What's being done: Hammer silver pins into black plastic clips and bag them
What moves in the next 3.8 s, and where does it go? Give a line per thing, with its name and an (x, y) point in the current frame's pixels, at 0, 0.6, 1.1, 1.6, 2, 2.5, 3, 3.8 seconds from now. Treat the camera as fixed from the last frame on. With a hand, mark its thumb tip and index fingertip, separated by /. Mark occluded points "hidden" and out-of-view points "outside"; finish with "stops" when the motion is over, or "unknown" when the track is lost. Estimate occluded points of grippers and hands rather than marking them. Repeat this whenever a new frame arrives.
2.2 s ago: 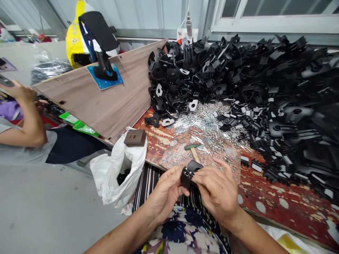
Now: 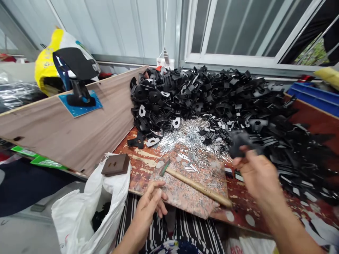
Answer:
black plastic clip: hidden (168, 125) (184, 178) (184, 196) (186, 203) (198, 202) (195, 195) (190, 194)
small black hinge piece: (228, 172) (228, 172) (228, 172) (228, 172) (214, 183) (212, 181) (195, 196) hidden
left hand: (162, 187)/(163, 184) (163, 192)/(163, 194) (184, 189)/(178, 182) (183, 203)/(176, 196) (184, 205)/(179, 198) (198, 208)/(195, 215) (199, 203)/(199, 208) (190, 202)/(190, 208)
right hand: (245, 152)/(236, 155) (171, 127)/(167, 126) (191, 194)/(188, 189) (244, 177)/(236, 172) (223, 183)/(218, 179) (217, 183)/(211, 182) (201, 195)/(195, 194) (221, 171)/(221, 174)

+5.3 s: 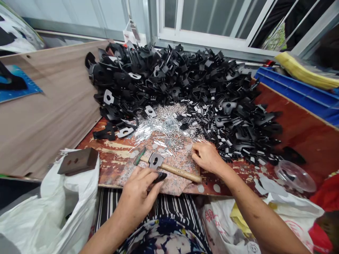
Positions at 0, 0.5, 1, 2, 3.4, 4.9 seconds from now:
green-headed hammer with wooden handle: (168, 169) (168, 169) (168, 169) (165, 169) (157, 172) (164, 165)
black plastic clip: (156, 166) (171, 178) (162, 174) (152, 176) (148, 194) (61, 201)
silver pin: hidden hidden hidden (171, 165) (151, 194) hidden
left hand: (159, 181)/(162, 181) (170, 175)/(170, 185) (169, 179)/(162, 189) (144, 171)/(148, 178) (134, 192)/(144, 192) (25, 201)/(47, 183)
right hand: (195, 152)/(197, 156) (179, 163)/(177, 164) (173, 184)/(162, 174) (180, 163)/(171, 163) (158, 202)/(144, 211) (175, 172)/(168, 162)

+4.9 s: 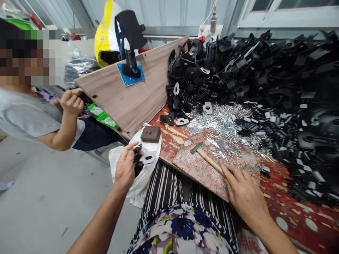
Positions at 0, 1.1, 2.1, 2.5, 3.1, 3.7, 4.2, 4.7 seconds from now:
green-headed hammer with wooden handle: (215, 165) (221, 175) stops
black plastic clip: hidden (192, 123) (185, 154) (230, 168) (239, 163) (209, 153) (207, 146) (193, 150)
small black hinge piece: (265, 171) (265, 171) (244, 169) (239, 161) (231, 165) hidden hidden hidden
left hand: (132, 149)/(137, 143) (169, 167)/(170, 147) (195, 162)/(184, 165) (232, 171)/(226, 177) (249, 165)/(244, 172) (210, 159)/(207, 163) (217, 163)/(211, 164) (197, 160)/(191, 167)
right hand: (227, 178)/(221, 164) (192, 131)/(190, 133) (263, 172)/(250, 169) (254, 165)/(244, 162) (243, 162)/(233, 156) (227, 138)/(221, 139) (223, 154)/(224, 157) (209, 158)/(210, 154)

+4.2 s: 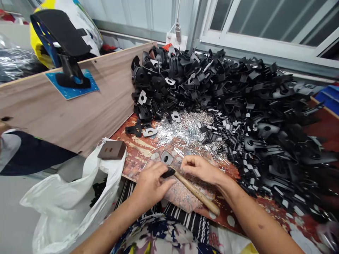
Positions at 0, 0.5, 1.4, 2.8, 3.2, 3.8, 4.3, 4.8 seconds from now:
green-headed hammer with wooden handle: (192, 188) (192, 188) hidden (161, 190) (167, 190) stops
black plastic clip: (167, 162) (145, 175) (42, 243) (142, 188) (153, 182) (156, 176) (154, 176) (150, 192)
silver pin: hidden hidden hidden hidden hidden (168, 169) (150, 181) (152, 194)
left hand: (175, 180)/(170, 182) (150, 184)/(143, 194) (51, 229)/outside (137, 192)/(137, 200) (148, 184)/(146, 192) (147, 172)/(152, 180) (149, 175)/(152, 179) (144, 199)/(143, 193)
right hand: (182, 168)/(184, 171) (166, 177)/(169, 171) unknown

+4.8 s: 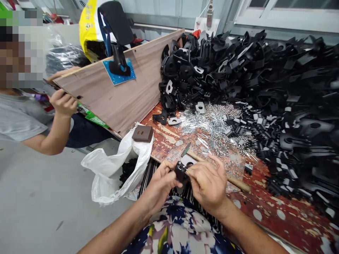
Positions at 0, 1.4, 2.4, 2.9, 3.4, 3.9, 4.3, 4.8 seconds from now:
green-headed hammer with wooden handle: (222, 175) (199, 165) (217, 175) stops
black plastic clip: (184, 169) (145, 172) hidden hidden hidden hidden hidden hidden
black plastic clip: (174, 121) (174, 121) (186, 165) (200, 171) (198, 172) (211, 177) (217, 171) (198, 166)
small black hinge piece: (248, 169) (248, 169) (248, 169) (252, 166) (236, 169) (232, 167) (220, 171) hidden
left hand: (180, 174)/(176, 170) (137, 166)/(143, 158) (184, 161)/(182, 156) (196, 167)/(194, 166) (194, 167)/(193, 167) (211, 180)/(206, 183) (221, 174)/(220, 181) (201, 166)/(200, 173)
right hand: (191, 173)/(186, 178) (207, 175)/(206, 167) (196, 171)/(190, 166) (254, 167)/(255, 168) (254, 165)/(246, 162) (234, 170)/(229, 166) (223, 172)/(215, 165) (205, 168)/(197, 163)

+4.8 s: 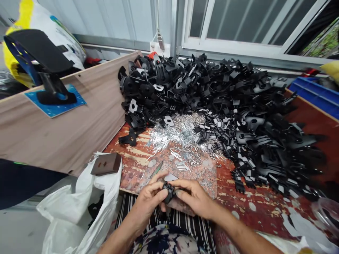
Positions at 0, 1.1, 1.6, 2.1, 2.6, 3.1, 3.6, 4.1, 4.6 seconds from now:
green-headed hammer with wooden handle: (159, 171) (159, 171) (159, 171) (159, 171) (159, 171) (159, 171) (175, 186) (168, 197) (176, 184)
black plastic clip: (169, 188) (166, 189) (153, 180) (152, 181) (152, 185) (151, 193) (139, 202) (139, 204) hidden
silver pin: hidden hidden hidden (159, 186) (153, 191) (158, 194) hidden hidden hidden
left hand: (170, 190)/(171, 196) (173, 199)/(173, 208) (151, 184)/(147, 194) (148, 177)/(154, 185) (151, 181)/(158, 187) (153, 193)/(153, 194) (140, 193)/(145, 196) (141, 192)/(145, 204) unknown
right hand: (178, 188)/(169, 184) (171, 206)/(172, 192) (172, 149)/(169, 150) (165, 184)/(165, 189) (163, 190)/(158, 198) (163, 195)/(159, 202) (187, 192)/(188, 192) (188, 205)/(175, 190) (181, 190)/(182, 185)

